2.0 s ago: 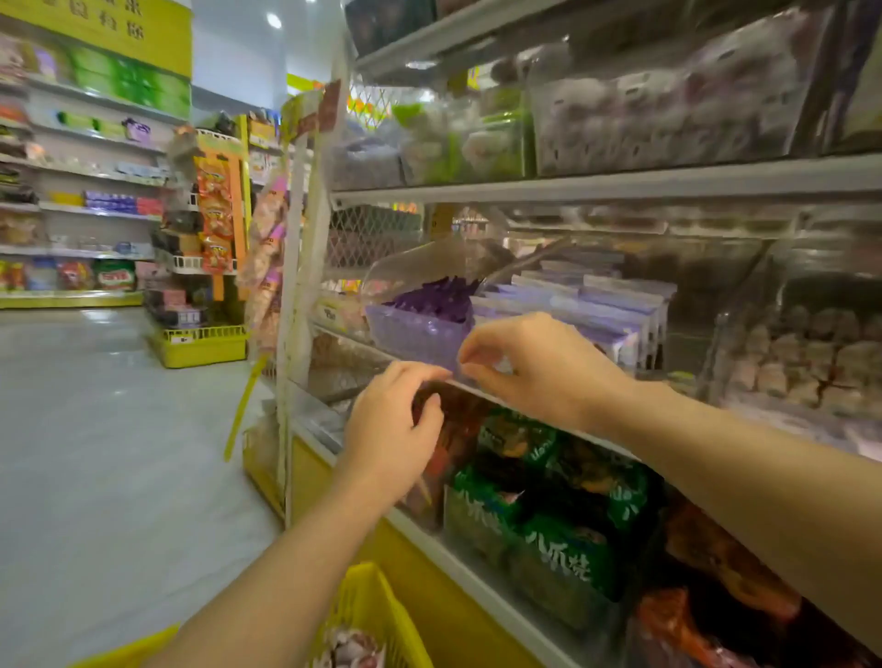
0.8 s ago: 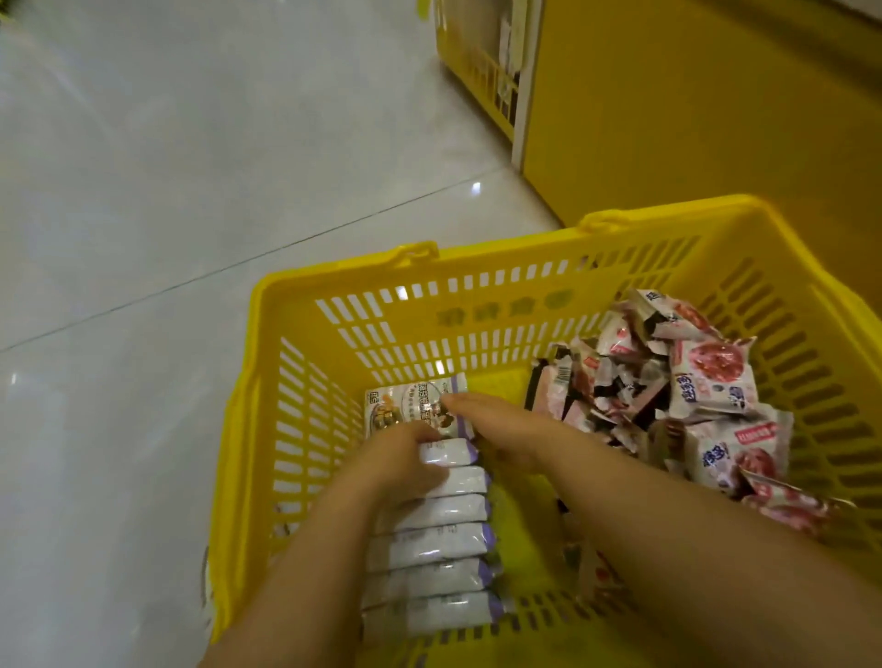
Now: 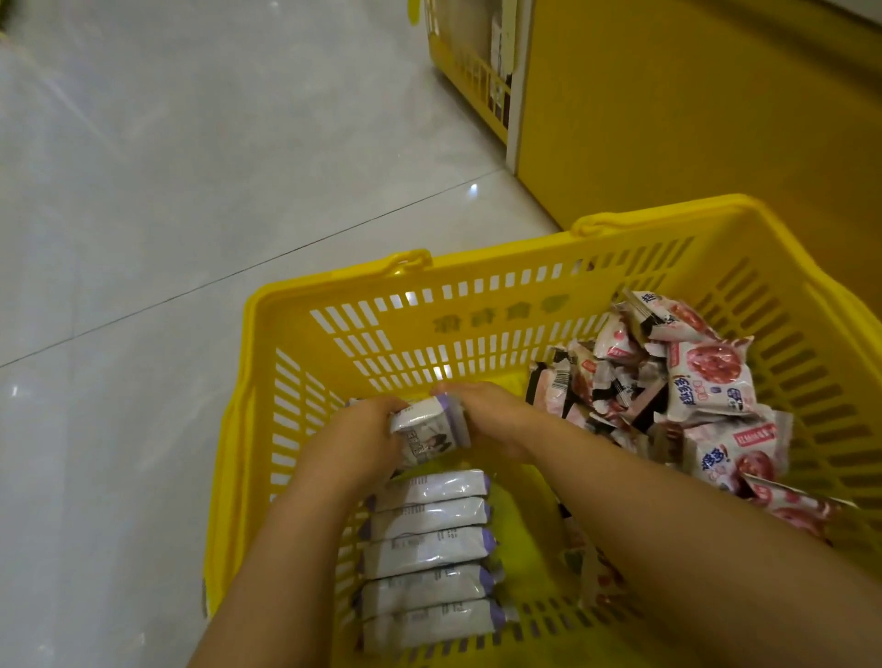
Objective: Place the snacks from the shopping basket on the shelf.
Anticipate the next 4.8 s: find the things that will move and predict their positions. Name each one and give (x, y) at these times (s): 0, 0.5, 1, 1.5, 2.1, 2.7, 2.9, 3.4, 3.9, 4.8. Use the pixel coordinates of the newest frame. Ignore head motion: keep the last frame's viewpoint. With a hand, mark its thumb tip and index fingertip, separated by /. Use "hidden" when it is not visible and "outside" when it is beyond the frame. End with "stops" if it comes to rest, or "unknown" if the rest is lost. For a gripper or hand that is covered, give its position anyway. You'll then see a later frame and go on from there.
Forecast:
stack of purple-and-white seaweed roll packets: (427, 430) (393, 371) (493, 383) (407, 299) (363, 301) hidden hidden hidden hidden hidden
left hand: (396, 427)/(409, 405) (374, 366)/(372, 340) (424, 354)/(427, 338) (415, 312)/(371, 268) (376, 310)/(318, 255) unknown
right hand: (433, 391)/(428, 402) (478, 387)/(485, 383) (536, 351)/(518, 314) (499, 264)/(496, 255) (468, 498)/(453, 469) unknown

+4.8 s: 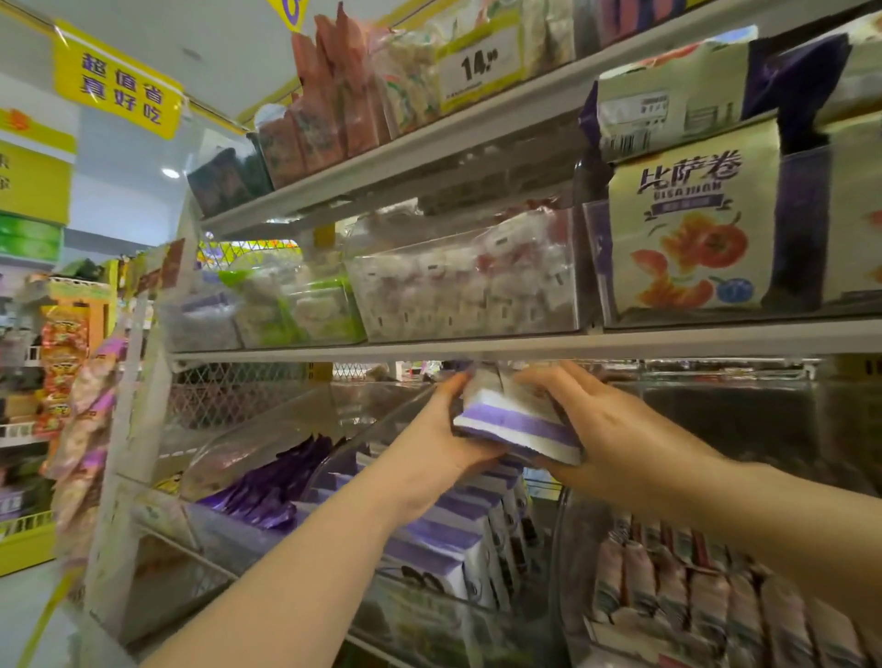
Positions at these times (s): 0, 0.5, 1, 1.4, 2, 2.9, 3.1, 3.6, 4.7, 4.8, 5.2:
stack of purple-and-white seaweed roll packets: (517, 416) (523, 422) (540, 470) (528, 453) (496, 435) (474, 426) (474, 424) (428, 468) hidden hidden hidden
left hand: (523, 447)/(487, 375) (482, 447)/(484, 403) (482, 431)/(496, 417) (473, 434)/(478, 429) (468, 437)/(487, 432) (469, 443)/(487, 431) (468, 440)/(484, 434) (245, 576)/(279, 556) outside outside unknown
right hand: (520, 459)/(506, 371) (544, 416)/(527, 403) (508, 470)/(556, 452) (529, 413)/(523, 418) (514, 433)/(525, 432) (502, 436)/(509, 432) (485, 426)/(491, 416) (285, 579)/(284, 575) outside outside outside

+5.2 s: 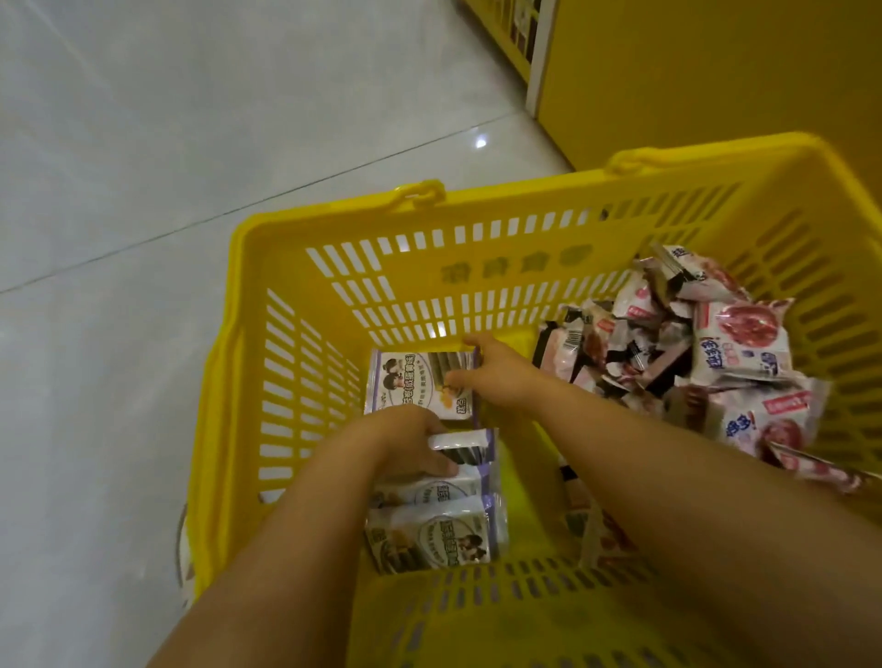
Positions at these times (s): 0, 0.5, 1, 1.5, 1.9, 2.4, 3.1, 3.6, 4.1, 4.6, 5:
pair of purple-and-white seaweed roll packets: (422, 384) (489, 408) (525, 391) (659, 330) hidden hidden hidden hidden hidden hidden hidden
bunch of purple-and-white seaweed roll packets: (438, 489) (452, 503) (434, 495) (441, 376) hidden hidden hidden hidden hidden hidden hidden
left hand: (455, 465)/(444, 441) (441, 547)/(459, 424) (442, 506)/(420, 405) (479, 371)/(433, 310) unknown
right hand: (443, 373)/(464, 332) (504, 406)/(518, 379) (535, 377)/(550, 385) (669, 365)/(637, 310) unknown

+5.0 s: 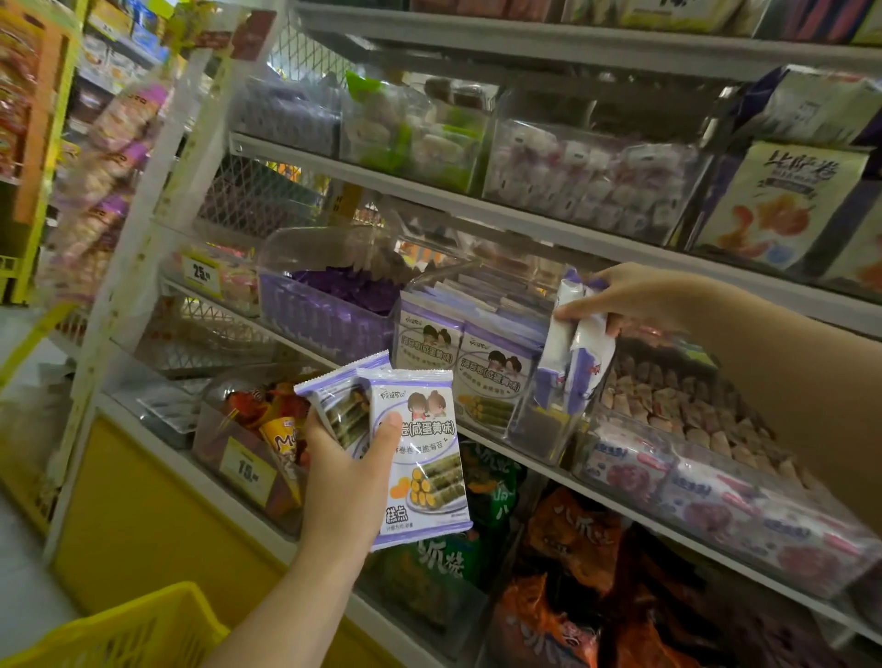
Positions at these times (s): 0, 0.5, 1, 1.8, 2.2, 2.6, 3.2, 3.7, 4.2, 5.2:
pair of purple-and-white seaweed roll packets: (573, 344) (564, 331) (576, 324) (552, 410) (575, 391) stops
bunch of purple-and-white seaweed roll packets: (402, 452) (403, 448) (403, 449) (402, 452) (436, 443) (505, 376) (648, 314) (657, 256) (702, 210) (605, 315)
left hand: (393, 416)/(352, 397) (394, 413)/(350, 392) (393, 417)/(353, 396) (393, 417)/(350, 395) (444, 394)/(384, 354) (434, 310)/(438, 300) (634, 323)/(566, 346) (596, 270)/(553, 266) (643, 229)/(628, 259) (574, 307)/(585, 294)
right hand: (554, 312)/(568, 308) (524, 303)/(540, 269) (539, 305)/(558, 284) (542, 352)/(551, 336) (462, 421)/(458, 353) (570, 389)/(543, 357) (660, 325)/(635, 309) (722, 321)/(776, 202) (694, 235)/(729, 175) (584, 317)/(575, 293)

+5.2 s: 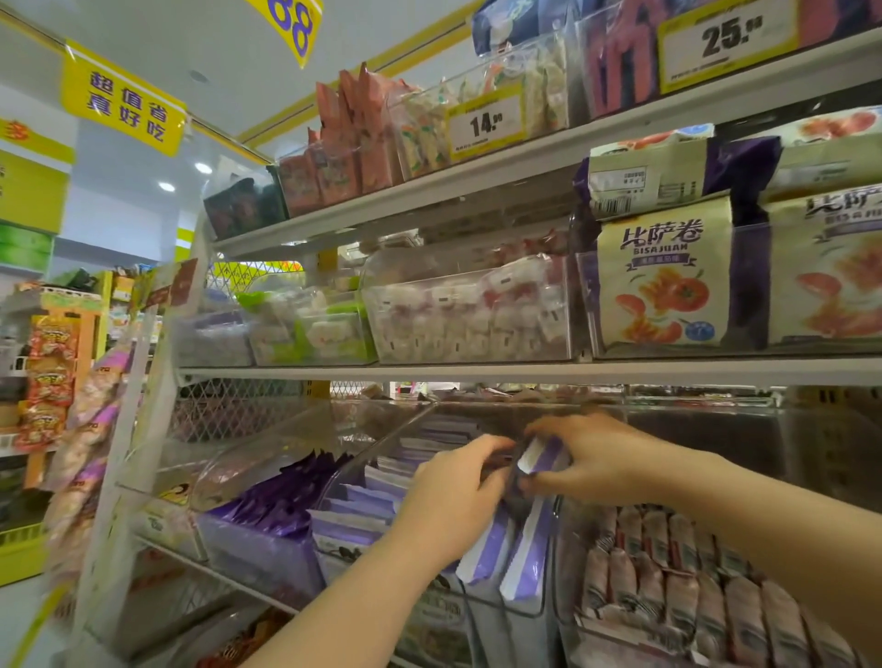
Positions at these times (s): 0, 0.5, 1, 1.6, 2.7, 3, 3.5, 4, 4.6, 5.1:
bunch of purple-and-white seaweed roll packets: (537, 466) (539, 506) (544, 483) stops
left hand: (504, 462)/(517, 435) (538, 536)/(538, 478) outside outside outside outside outside outside outside outside
right hand: (511, 480)/(508, 437) (532, 460)/(518, 464) outside outside outside outside outside outside outside outside

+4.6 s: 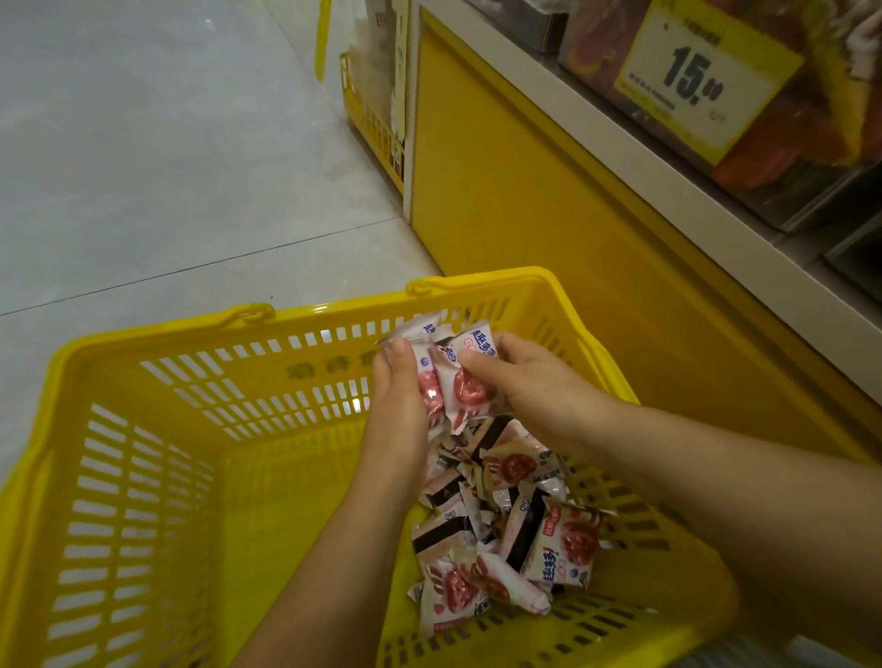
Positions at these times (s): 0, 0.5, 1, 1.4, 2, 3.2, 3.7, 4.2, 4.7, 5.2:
bunch of pink cookie packets: (441, 379) (445, 380) (431, 385) (398, 380) (398, 381) hidden hidden hidden hidden hidden
pink cookie packet: (566, 545) (566, 545) (566, 533) (492, 360) (465, 374) hidden hidden hidden hidden hidden
left hand: (405, 336)/(421, 330) (465, 374)/(406, 328) (449, 378)/(395, 337) (416, 369)/(369, 343) (420, 372)/(372, 343) unknown
right hand: (454, 352)/(446, 352) (476, 360)/(464, 380) (569, 528)/(541, 494) (491, 356)/(499, 365) (460, 371)/(471, 380) unknown

